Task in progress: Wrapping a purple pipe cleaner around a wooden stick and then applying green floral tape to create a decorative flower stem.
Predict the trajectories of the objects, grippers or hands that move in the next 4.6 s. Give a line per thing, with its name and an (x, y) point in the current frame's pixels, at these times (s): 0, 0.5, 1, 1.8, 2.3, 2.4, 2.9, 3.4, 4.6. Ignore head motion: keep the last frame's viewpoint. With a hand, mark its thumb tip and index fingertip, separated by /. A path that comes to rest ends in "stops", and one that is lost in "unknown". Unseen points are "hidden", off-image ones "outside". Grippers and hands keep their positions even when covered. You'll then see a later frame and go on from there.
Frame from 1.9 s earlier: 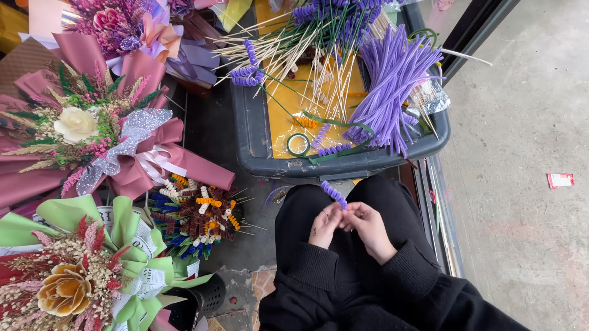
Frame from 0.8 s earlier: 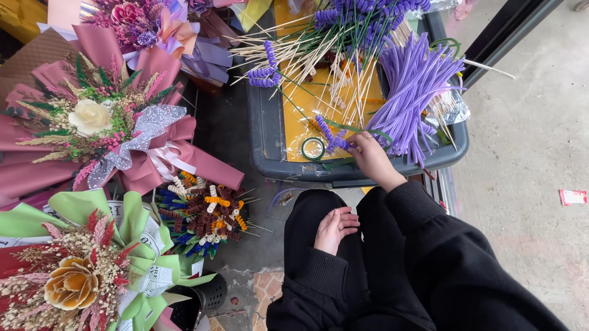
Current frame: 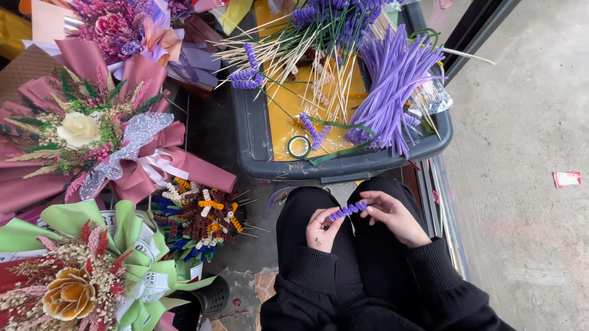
loosely coiled purple pipe cleaner: (348, 211) (333, 216) (327, 217) (325, 221) (326, 222) (327, 222) (326, 222) (329, 199) (307, 196)
left hand: (343, 217)/(338, 207) (344, 220)/(329, 199) (346, 217)/(342, 210) (346, 219)/(322, 221) (346, 222)/(342, 214) (346, 222)/(342, 214) (346, 225)/(344, 217) (347, 218)/(341, 206) (329, 206)/(329, 204)
right hand: (366, 209)/(361, 193) (351, 217)/(347, 213) (351, 214)/(345, 211) (346, 223)/(347, 223) (348, 222)/(347, 223) (348, 224)/(347, 222) (354, 221)/(352, 224) (347, 215)/(347, 211) (422, 118)/(428, 120)

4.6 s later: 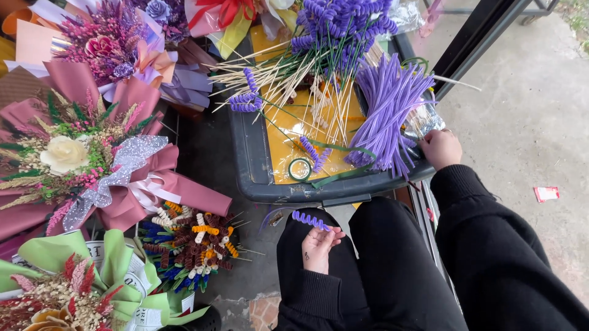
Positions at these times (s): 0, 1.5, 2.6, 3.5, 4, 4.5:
loosely coiled purple pipe cleaner: (311, 221) (313, 224) (305, 246) (361, 249) (426, 259) (432, 267)
thin wooden stick: hidden (487, 259) (415, 241) hidden hidden hidden
left hand: (333, 231)/(333, 228) (342, 241)/(344, 237) (342, 251)/(338, 248) (384, 281)/(385, 271) (396, 291)/(395, 289) (391, 288)/(384, 285)
right hand: (420, 141)/(426, 142) (559, 250)/(550, 252) (463, 233)/(463, 233) (381, 285)/(377, 271) (400, 293)/(396, 283) (403, 303)/(402, 292)

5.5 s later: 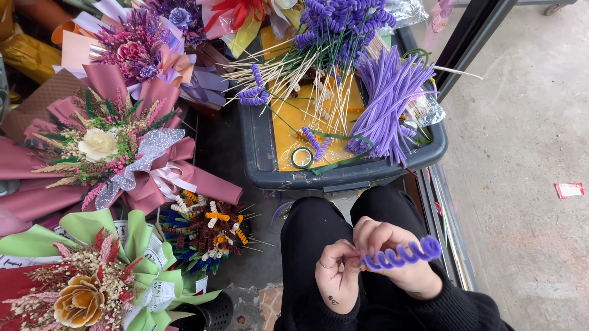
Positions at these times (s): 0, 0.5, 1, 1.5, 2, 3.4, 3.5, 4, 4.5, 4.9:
loosely coiled purple pipe cleaner: (402, 255) (404, 259) (398, 230) (393, 222) (394, 220) (408, 222) (406, 220) (407, 224) (344, 211) (266, 208)
thin wooden stick: hidden hidden hidden hidden (359, 260) (361, 265) (359, 265) (361, 273) (334, 273) (317, 272)
left hand: (358, 260)/(357, 255) (358, 258)/(358, 255) (361, 253)/(340, 248) (360, 244)/(360, 237) (379, 255)/(372, 255) (370, 249)/(364, 246) (369, 249)/(364, 243) (379, 260)/(375, 255) (332, 250)/(331, 240) (286, 238)/(286, 235)
right hand: (366, 267)/(374, 257) (365, 266)/(370, 252) (368, 242)/(362, 243) (364, 236)/(362, 243) (369, 241)/(370, 250) (378, 244)/(375, 247) (376, 242)/(377, 247) (384, 253)/(384, 256) (350, 223)/(330, 204) (312, 151)/(321, 154)

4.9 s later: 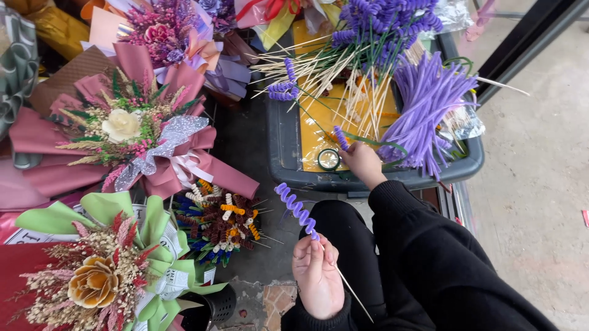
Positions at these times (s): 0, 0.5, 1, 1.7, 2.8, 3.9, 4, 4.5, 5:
loosely coiled purple pipe cleaner: (296, 210) (321, 201) (340, 199) (334, 206) (328, 212) (341, 219) (344, 223) (361, 238) (343, 242)
tightly coiled purple pipe cleaner: (341, 138) (356, 142) (334, 230) (330, 235) (377, 197) (370, 204) (376, 208) (369, 209) (391, 230)
thin wooden stick: (346, 282) (347, 286) hidden hidden (386, 251) hidden hidden hidden hidden
left hand: (315, 243)/(315, 240) (321, 238)/(314, 224) (353, 240)/(352, 237) (356, 246)/(348, 242) (350, 236)/(350, 229) (360, 240)/(357, 232) (358, 244)/(357, 238) (362, 246)/(369, 247) (353, 245)/(353, 235)
right hand: (339, 153)/(348, 158) (353, 155)/(355, 160) (367, 239)/(371, 237) (363, 244)/(359, 240) (377, 222)/(377, 222) (364, 239)/(373, 231) (362, 242)/(371, 234) (370, 250)/(372, 243) (366, 260)/(366, 237)

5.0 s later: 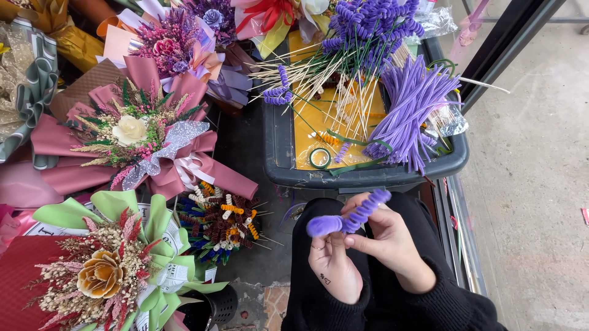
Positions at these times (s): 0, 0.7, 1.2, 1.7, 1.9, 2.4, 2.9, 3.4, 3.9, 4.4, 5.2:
loosely coiled purple pipe cleaner: (325, 225) (328, 226) (322, 220) (325, 213) (321, 212) (328, 221) (331, 209) (332, 212) (340, 209) (337, 219) (325, 203)
thin wooden stick: hidden hidden hidden (345, 245) (346, 246) (348, 249) (350, 251) (348, 251) (349, 264) (352, 274) hidden
left hand: (335, 230)/(336, 220) (345, 236)/(330, 222) (349, 234)/(340, 232) (357, 241)/(355, 219) (366, 239)/(355, 216) (344, 235)/(351, 234) (334, 234)/(334, 221) (347, 230)/(342, 227) (353, 239)/(359, 230) (352, 246)/(352, 255) (344, 229)/(342, 229)
right hand: (343, 239)/(344, 218) (355, 235)/(348, 232) (348, 231)/(346, 232) (344, 228)/(339, 228) (343, 226)/(339, 226) (348, 229)/(342, 234) (349, 220)/(344, 218) (347, 223)/(336, 214) (353, 228)/(351, 232) (351, 238)/(346, 242) (344, 219)/(336, 210)

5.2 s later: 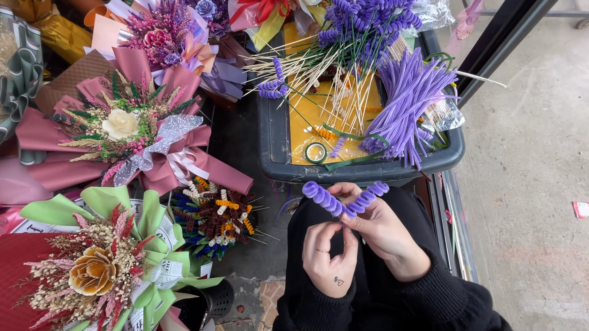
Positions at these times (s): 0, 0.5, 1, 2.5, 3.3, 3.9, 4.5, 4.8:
loosely coiled purple pipe cleaner: (323, 199) (325, 198) (334, 189) (372, 217) (373, 223) (371, 228) (302, 194) (289, 192)
tightly coiled purple pipe cleaner: (366, 198) (366, 197) (373, 190) (384, 221) (382, 225) (380, 232) (334, 191) (321, 189)
left hand: (343, 225)/(340, 225) (344, 224)/(344, 225) (355, 218)/(345, 203) (378, 232)/(377, 226) (377, 233)/(377, 226) (377, 239)/(375, 234) (315, 213)/(304, 215) (303, 211)/(295, 220)
right hand: (342, 215)/(334, 206) (346, 213)/(339, 215) (353, 211)/(345, 205) (379, 218)/(361, 205) (379, 223)/(362, 219) (376, 230)/(363, 226) (354, 136)/(351, 131) (345, 143)/(341, 141)

